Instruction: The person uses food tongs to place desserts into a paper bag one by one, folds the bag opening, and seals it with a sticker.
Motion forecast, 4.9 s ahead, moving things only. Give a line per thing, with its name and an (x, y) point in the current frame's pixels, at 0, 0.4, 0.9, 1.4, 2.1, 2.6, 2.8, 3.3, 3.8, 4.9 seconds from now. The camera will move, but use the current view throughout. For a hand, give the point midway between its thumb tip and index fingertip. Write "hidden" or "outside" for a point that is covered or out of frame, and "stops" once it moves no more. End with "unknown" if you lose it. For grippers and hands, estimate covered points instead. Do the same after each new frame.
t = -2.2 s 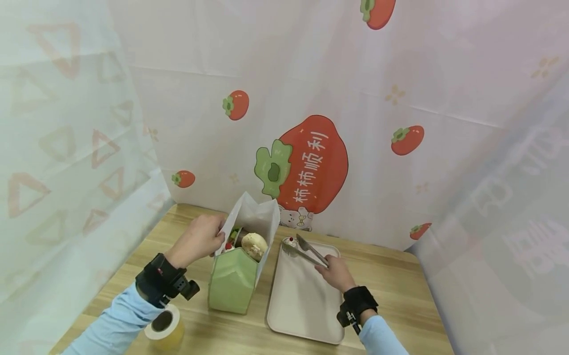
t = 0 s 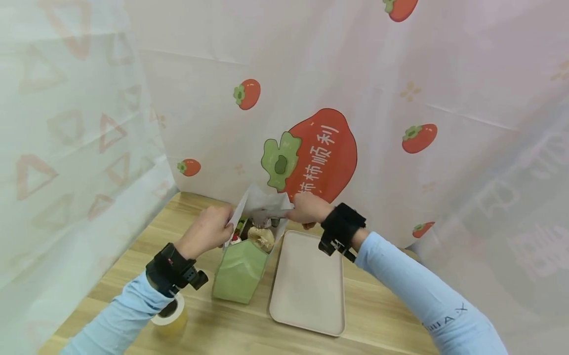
metal food tongs: (276, 213) (278, 209) (312, 206) (350, 239) (333, 283) (332, 283) (338, 295) stops
green and blue paper bag: (245, 250) (246, 250) (247, 249) (248, 250) (248, 248) (247, 247) (247, 248) (245, 250) (246, 252) (258, 261)
left hand: (225, 225) (225, 225) (224, 225) (223, 225) (224, 224) (223, 224) (225, 225) (239, 229) (242, 238) (222, 240)
right hand: (287, 219) (291, 214) (324, 222) (350, 266) (330, 306) (329, 305) (328, 267) (266, 203) (246, 210) (288, 234)

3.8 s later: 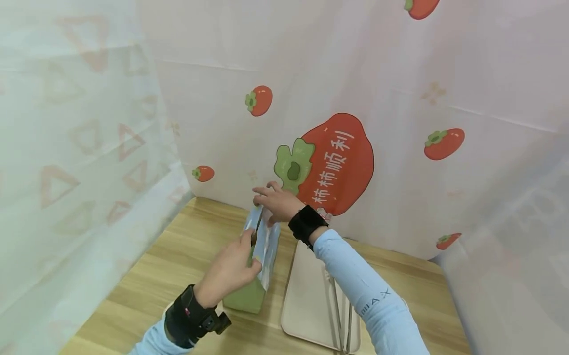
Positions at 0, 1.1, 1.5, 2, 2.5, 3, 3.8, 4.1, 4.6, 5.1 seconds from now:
green and blue paper bag: (255, 261) (267, 271) (290, 343) outside outside outside outside outside outside outside
left hand: (251, 248) (230, 248) (254, 300) (277, 326) (274, 333) (266, 337) (265, 342) (265, 344) (276, 349) (284, 343)
right hand: (257, 217) (298, 244) (333, 317) outside outside outside outside outside outside outside

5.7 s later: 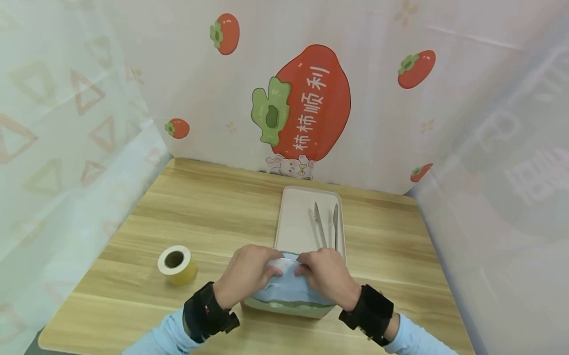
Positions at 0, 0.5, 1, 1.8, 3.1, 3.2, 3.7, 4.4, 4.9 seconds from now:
left hand: (278, 268) (280, 265) (280, 265) (277, 259) (275, 266) (275, 267) (272, 265) (268, 264) (265, 264)
right hand: (291, 272) (302, 272) (317, 273) (322, 271) (289, 271) (286, 272) (313, 272) (325, 273) (324, 272)

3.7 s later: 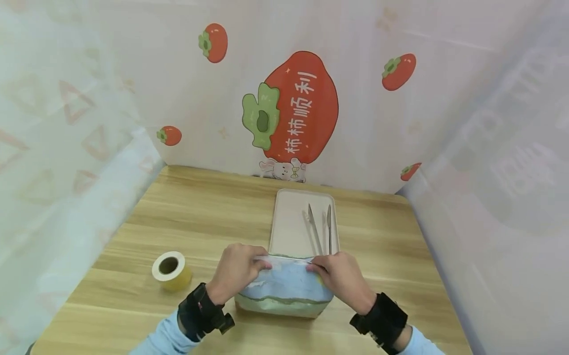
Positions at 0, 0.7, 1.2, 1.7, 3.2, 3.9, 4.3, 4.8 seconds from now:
left hand: (265, 266) (261, 265) (258, 265) (254, 272) (276, 265) (267, 261) (256, 259) (244, 260)
right hand: (305, 272) (317, 272) (316, 271) (314, 284) (289, 269) (308, 269) stops

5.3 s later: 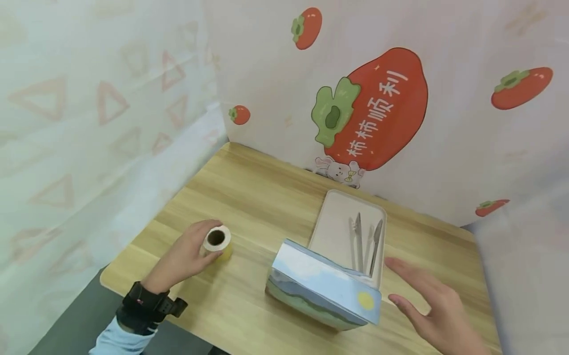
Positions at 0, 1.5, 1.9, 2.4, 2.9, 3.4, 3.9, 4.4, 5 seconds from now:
roll of yellow stickers: (218, 243) (195, 247) (190, 246) (191, 244) (192, 244) (191, 245) (190, 243) stops
left hand: (219, 239) (193, 258) stops
right hand: (385, 282) (214, 231) (200, 248) stops

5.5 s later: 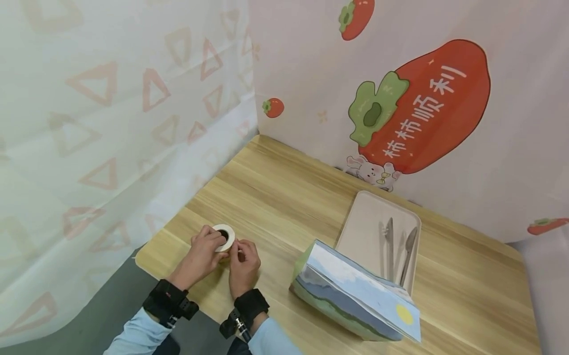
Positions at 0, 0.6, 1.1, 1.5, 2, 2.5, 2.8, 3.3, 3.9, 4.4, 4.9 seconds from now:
yellow sticker strip: hidden hidden (248, 247) (265, 237) (248, 235) (248, 236) (243, 252) (246, 259) (385, 328) (377, 325) (376, 311)
left hand: (221, 253) (221, 252) (222, 252) (224, 248) (240, 243) (238, 240) (240, 244) (242, 229) (345, 273) stops
right hand: (227, 244) (231, 244) (254, 246) (262, 241) (249, 238) (246, 236) (239, 237) (250, 251) (391, 313) (379, 310) (377, 297)

